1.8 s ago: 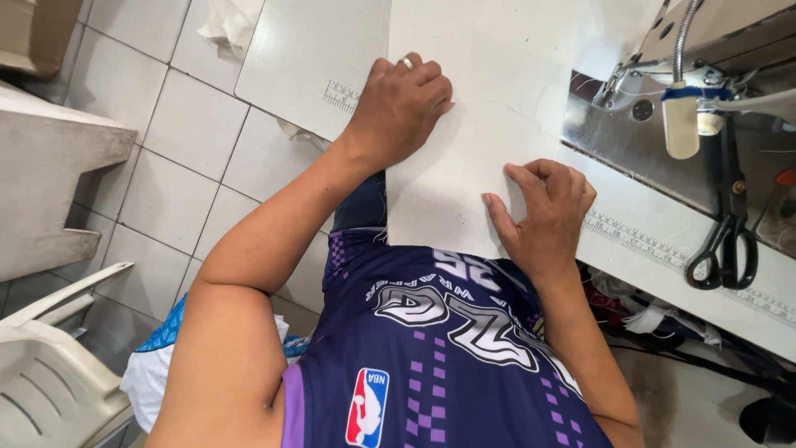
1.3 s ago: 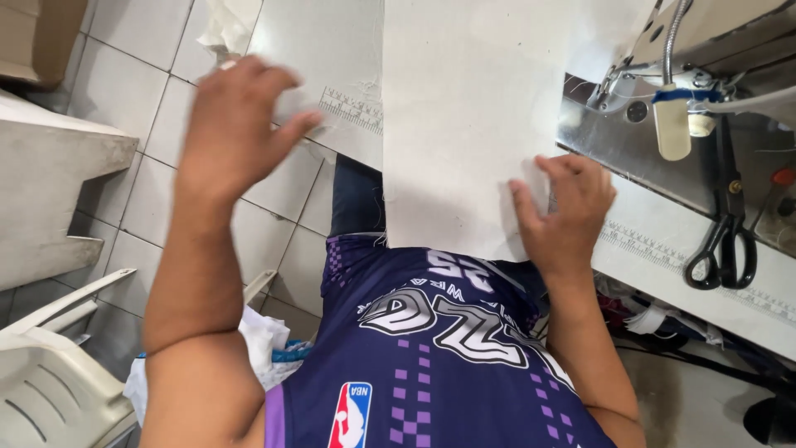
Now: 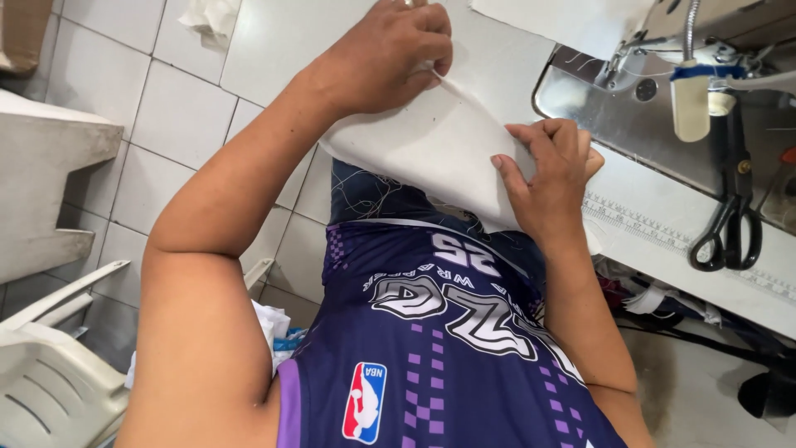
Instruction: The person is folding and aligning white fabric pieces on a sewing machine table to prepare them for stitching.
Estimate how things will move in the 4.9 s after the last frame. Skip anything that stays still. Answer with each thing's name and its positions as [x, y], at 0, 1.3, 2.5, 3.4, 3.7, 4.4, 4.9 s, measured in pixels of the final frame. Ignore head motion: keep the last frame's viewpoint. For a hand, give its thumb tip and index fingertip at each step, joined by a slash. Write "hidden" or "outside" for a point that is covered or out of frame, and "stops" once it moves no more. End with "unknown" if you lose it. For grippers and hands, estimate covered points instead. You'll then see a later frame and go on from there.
white fabric piece: [442, 149] [426, 141] stops
left hand: [434, 77]/[439, 71] [424, 65]/[416, 61] [425, 62]/[433, 61] [430, 58]/[430, 61] [425, 65]/[426, 63] [435, 53]/[413, 59] [423, 34]/[411, 52]
right hand: [498, 156]/[508, 130] [486, 132]/[499, 149] [490, 130]/[492, 138] [498, 129]/[501, 147] [498, 130]/[502, 148] [498, 132]/[501, 150] [507, 143]/[493, 139]

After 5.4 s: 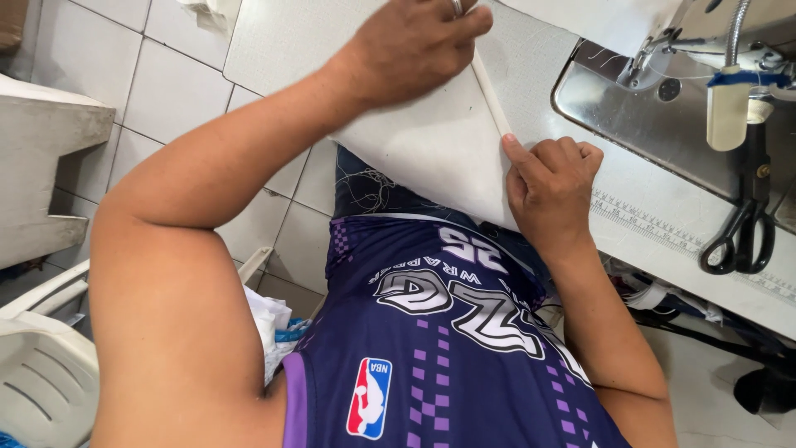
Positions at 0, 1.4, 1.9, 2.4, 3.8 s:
white fabric piece: [438, 139] [450, 134] [509, 124] [511, 123] [509, 133]
left hand: [465, 36]/[452, 41] [529, 158]/[537, 94] [579, 165]/[616, 108] [590, 154]/[625, 91] unknown
right hand: [530, 158]/[504, 141] [516, 210]/[510, 194] [651, 118]/[640, 84] [654, 104]/[644, 68] [524, 246]/[534, 230]

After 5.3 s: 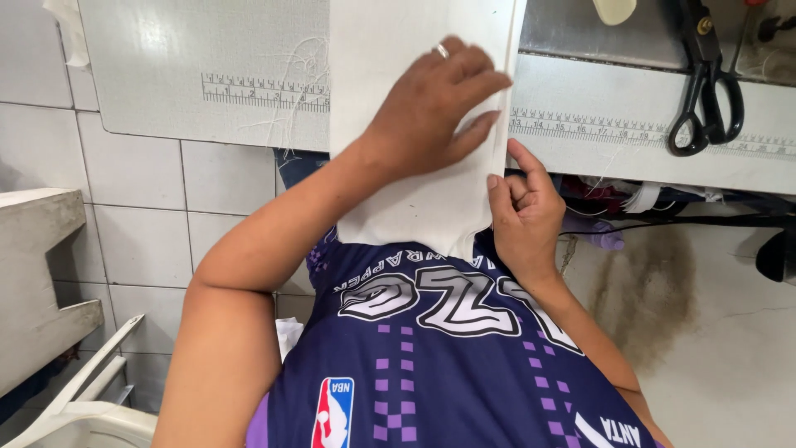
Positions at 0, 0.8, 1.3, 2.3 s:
white fabric piece: [420, 118] [419, 115] [418, 109] [418, 79]
left hand: [492, 117]/[504, 94] [483, 139]/[504, 103] [481, 149]/[497, 109] [482, 85]/[505, 41]
right hand: [496, 177]/[509, 141] [493, 197]/[497, 154] [493, 197]/[493, 153] [506, 126]/[502, 79]

